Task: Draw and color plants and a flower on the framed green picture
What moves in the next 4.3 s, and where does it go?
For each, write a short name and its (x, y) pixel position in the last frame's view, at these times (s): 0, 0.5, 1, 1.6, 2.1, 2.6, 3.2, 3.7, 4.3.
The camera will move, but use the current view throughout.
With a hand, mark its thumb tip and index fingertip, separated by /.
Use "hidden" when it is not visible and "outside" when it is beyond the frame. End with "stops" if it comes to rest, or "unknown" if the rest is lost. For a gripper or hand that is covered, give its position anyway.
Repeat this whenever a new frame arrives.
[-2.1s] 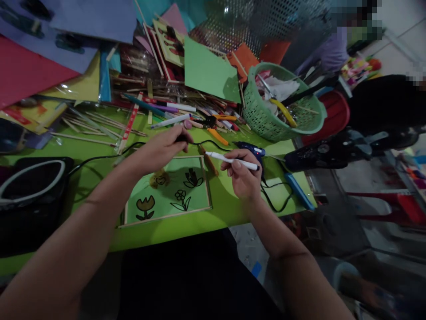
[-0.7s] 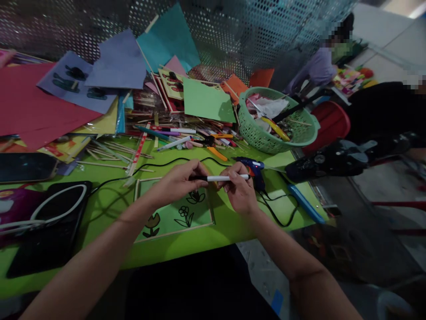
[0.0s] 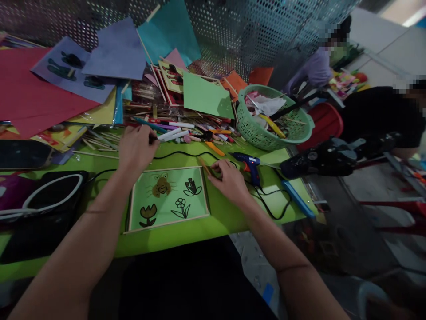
orange-yellow marker: (208, 169) (217, 167) (224, 164) (212, 173) stops
left hand: (158, 141)/(155, 138) (181, 172)/(176, 166) (179, 164)/(178, 165) (182, 163)/(184, 164) stops
right hand: (211, 176)/(212, 170) (221, 174)/(213, 172) (226, 168)/(231, 166) (208, 173)/(213, 171) (203, 176)/(210, 174) stops

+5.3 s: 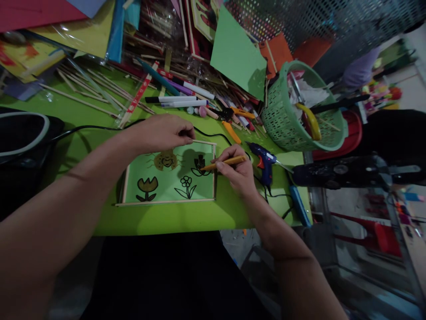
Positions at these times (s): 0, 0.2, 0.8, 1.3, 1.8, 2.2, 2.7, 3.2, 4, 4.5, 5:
orange-yellow marker: (224, 164) (223, 163) (225, 165) (225, 165) (227, 163) (226, 162) (233, 158) (230, 164) (227, 164) (221, 169) (220, 170)
right hand: (215, 162)/(220, 162) (215, 162)/(221, 163) (216, 164)/(222, 164) (217, 165)/(222, 164) (219, 161)/(224, 162) (219, 162)/(223, 162) (228, 159)/(231, 157) (225, 161)/(229, 163) (223, 162)/(227, 164) (214, 169)/(217, 169) (214, 169)/(218, 170)

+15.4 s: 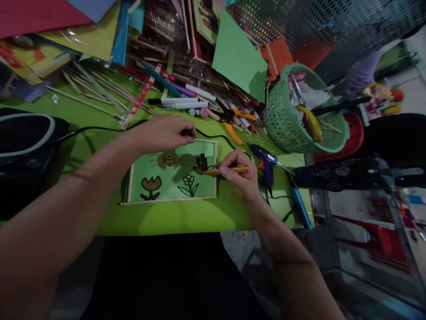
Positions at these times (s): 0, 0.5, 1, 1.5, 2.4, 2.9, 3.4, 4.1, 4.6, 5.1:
orange-yellow marker: (226, 171) (226, 171) (224, 169) (225, 169) (228, 171) (237, 169) (236, 171) (232, 171) (233, 169) (233, 167)
right hand: (219, 167)/(223, 171) (218, 168)/(222, 172) (218, 166)/(223, 169) (218, 166)/(223, 169) (221, 167)/(225, 171) (230, 165)/(234, 169) (227, 169)/(230, 169) (223, 171)/(226, 172) (224, 168)/(227, 171) (225, 167)/(227, 168)

